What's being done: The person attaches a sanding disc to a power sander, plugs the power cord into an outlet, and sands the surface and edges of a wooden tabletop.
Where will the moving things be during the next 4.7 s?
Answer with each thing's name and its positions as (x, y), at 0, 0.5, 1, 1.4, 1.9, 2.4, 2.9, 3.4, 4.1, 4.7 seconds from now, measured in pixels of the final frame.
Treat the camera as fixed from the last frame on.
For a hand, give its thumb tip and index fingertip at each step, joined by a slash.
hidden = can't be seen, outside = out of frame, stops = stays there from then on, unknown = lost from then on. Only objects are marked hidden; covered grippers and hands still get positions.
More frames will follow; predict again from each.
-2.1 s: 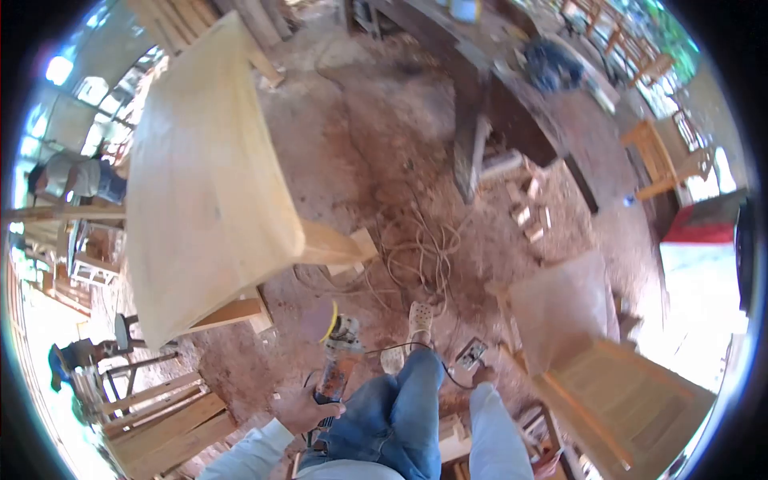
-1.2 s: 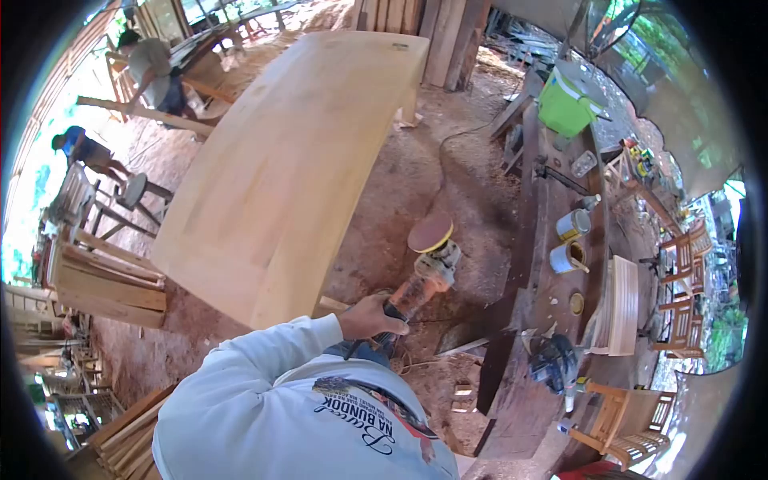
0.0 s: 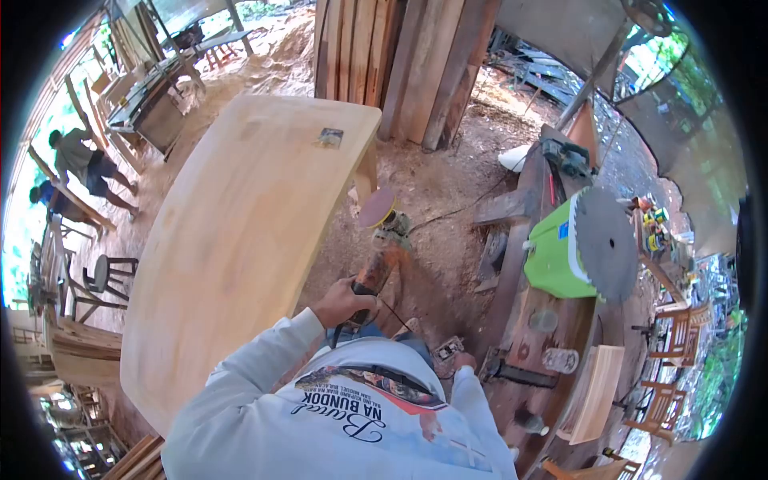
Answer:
orange power sander with yellow disc: (380, 262) (401, 150) (404, 112) (425, 146) (439, 124) (444, 81) (447, 53) (409, 48) (379, 50) (386, 56)
extension cord outlet box: (449, 350) (461, 286) (468, 228) (466, 233) (468, 175) hidden hidden hidden hidden hidden
left hand: (376, 304)/(370, 297) (402, 178)/(394, 178) (407, 126)/(397, 132) (428, 151)/(419, 155) (444, 129)/(433, 136) (450, 86)/(441, 97) (391, 105)/(393, 106) (361, 98)/(363, 101) (396, 77)/(393, 81) (415, 64)/(410, 68)
right hand: (451, 365)/(454, 360) (481, 272)/(482, 272) (478, 231)/(475, 235) (469, 238)/(468, 239) (456, 173)/(453, 175) (441, 82)/(434, 84) (439, 60)/(443, 58) (401, 52)/(404, 50) (378, 51)/(372, 55) (383, 57)/(383, 61)

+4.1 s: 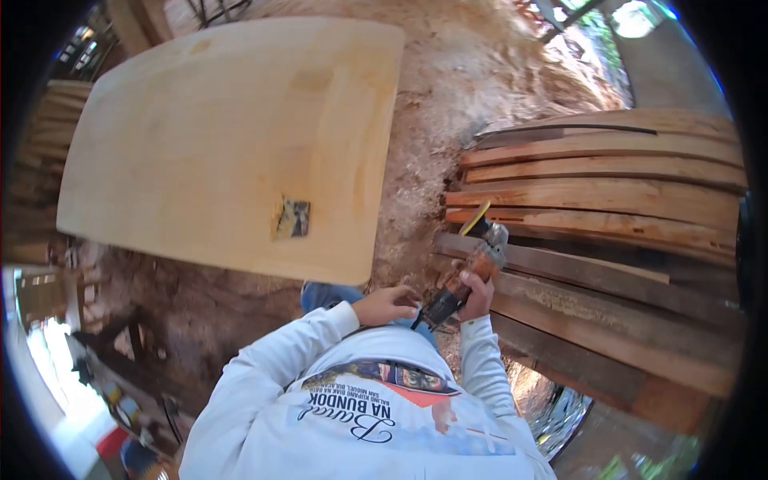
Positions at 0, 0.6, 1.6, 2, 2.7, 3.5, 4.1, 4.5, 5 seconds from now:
orange power sander with yellow disc: (475, 271) (480, 276) (392, 325) (352, 329) (341, 319) (371, 320) (380, 315) (385, 314) (389, 310)
left hand: (413, 312)/(417, 299) (455, 336)/(452, 325) (372, 364)/(361, 332) (326, 362)/(320, 336) (313, 349)/(308, 327) (354, 360)/(341, 339) (368, 358)/(350, 340) (383, 359)/(364, 342) (391, 353)/(373, 333)
right hand: (469, 274)/(469, 256) (477, 271)/(470, 271) (381, 327)/(377, 325) (342, 332)/(338, 332) (332, 320)/(330, 318) (359, 326)/(360, 324) (369, 322)/(368, 320) (375, 320)/(374, 319) (382, 313)/(381, 313)

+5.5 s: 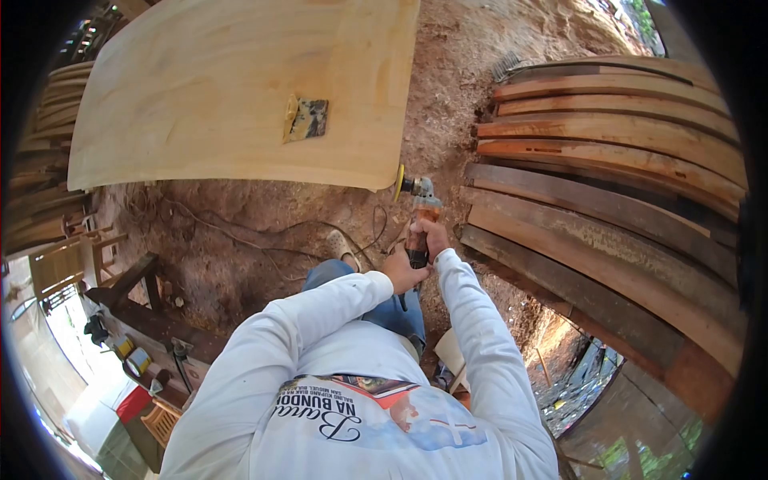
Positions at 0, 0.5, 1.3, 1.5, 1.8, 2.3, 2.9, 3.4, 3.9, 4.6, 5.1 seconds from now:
orange power sander with yellow disc: (424, 216) (415, 227) (422, 228) (429, 214) (425, 213) (416, 224) (419, 235) (418, 224) (417, 227) (403, 232) (378, 239)
left hand: (431, 274)/(412, 257) (411, 280)/(394, 267) (405, 278)/(390, 254) (427, 268)/(406, 249) (427, 267)/(406, 249) (407, 277)/(395, 259) (404, 282)/(387, 259) (422, 276)/(405, 261) (419, 279)/(397, 260) (394, 286)/(376, 260) (355, 285)/(348, 252)
right hand: (415, 224)/(414, 227) (405, 234)/(403, 234) (413, 232)/(410, 237) (419, 218)/(418, 222) (415, 218)/(412, 225) (406, 228)/(405, 230) (430, 222)/(415, 220) (427, 209)/(420, 214) (423, 210)/(414, 213) (413, 221)/(407, 219) (397, 229)/(391, 227)

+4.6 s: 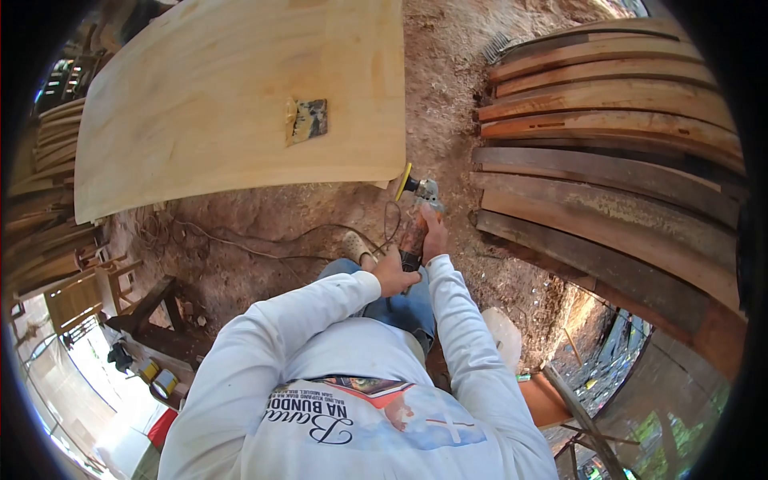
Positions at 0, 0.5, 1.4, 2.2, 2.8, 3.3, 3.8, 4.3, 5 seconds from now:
orange power sander with yellow disc: (419, 221) (394, 231) (392, 229) (422, 215) (435, 200) (440, 189) (433, 207) (421, 219) (386, 231)
left hand: (416, 277)/(395, 253) (376, 280)/(366, 248) (373, 277)/(360, 248) (417, 271)/(397, 252) (446, 254)/(419, 238) (455, 237)/(432, 226) (442, 261)/(418, 245) (416, 273)/(395, 252) (364, 278)/(355, 247)
right hand: (427, 208)/(421, 208) (412, 218)/(405, 218) (416, 212)/(403, 214) (429, 198)/(419, 200) (438, 185)/(429, 193) (441, 170)/(433, 177) (437, 190)/(428, 196) (427, 202)/(417, 206) (405, 216)/(400, 214)

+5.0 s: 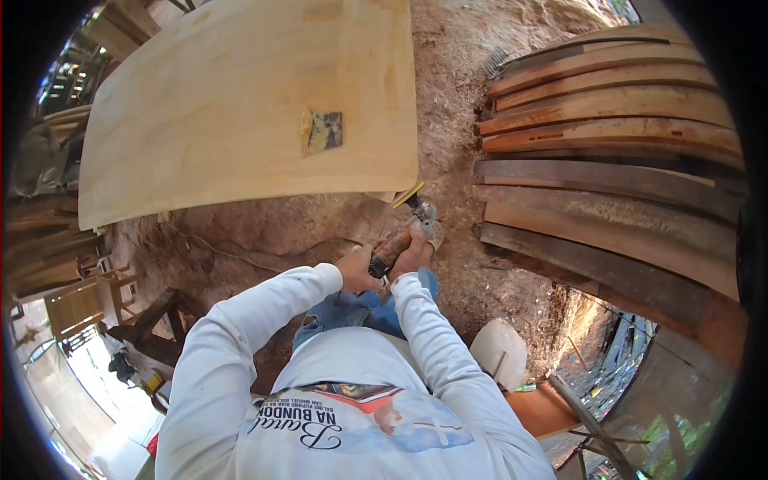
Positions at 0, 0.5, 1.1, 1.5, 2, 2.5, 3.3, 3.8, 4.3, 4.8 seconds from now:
orange power sander with yellow disc: (401, 240) (384, 237) (370, 231) (371, 230) (380, 233) (396, 236) (418, 234) (431, 230) (441, 221) (447, 208)
left hand: (380, 285)/(370, 256) (347, 270)/(347, 241) (328, 250)/(335, 224) (327, 248)/(336, 222) (342, 260)/(341, 234) (368, 272)/(360, 243) (403, 277)/(386, 255) (428, 278)/(406, 259) (449, 269)/(422, 256) (462, 256)/(432, 244)
right hand: (421, 224)/(414, 223) (401, 230)/(391, 226) (386, 225)/(380, 230) (387, 223)/(380, 231) (394, 226)/(377, 226) (409, 225)/(394, 228) (427, 220)/(421, 217) (440, 213)/(428, 220) (445, 203)/(436, 208) (450, 193)/(442, 197)

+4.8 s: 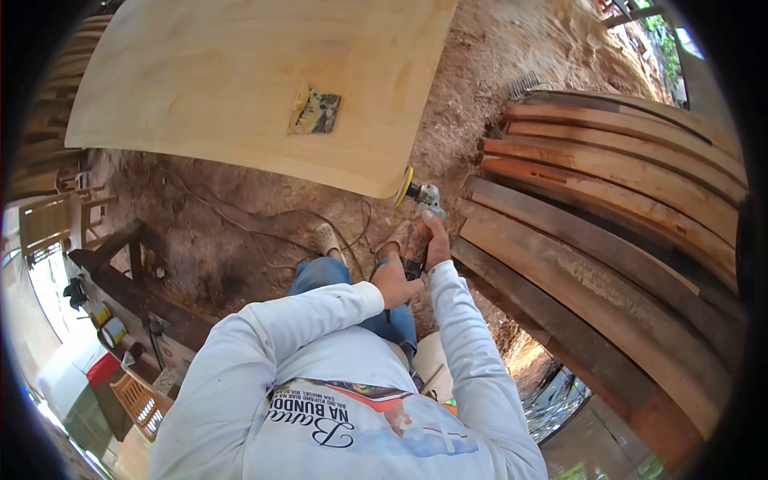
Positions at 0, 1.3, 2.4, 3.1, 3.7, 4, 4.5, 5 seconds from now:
orange power sander with yellow disc: (420, 229) (423, 245) (425, 230) (445, 166) (429, 210) (417, 241) (423, 215) (432, 183)
left hand: (420, 283)/(394, 259) (419, 299)/(394, 277) (424, 287)/(407, 266) (443, 222)/(427, 201) (430, 265)/(411, 242) (419, 294)/(406, 272) (433, 271)/(414, 249) (436, 240)/(420, 223)
right hand: (428, 214)/(419, 215) (425, 238)/(416, 237) (423, 227)/(423, 217) (441, 161)/(439, 156) (423, 210)/(427, 197) (412, 237)/(417, 224) (413, 214)/(420, 203) (424, 181)/(428, 176)

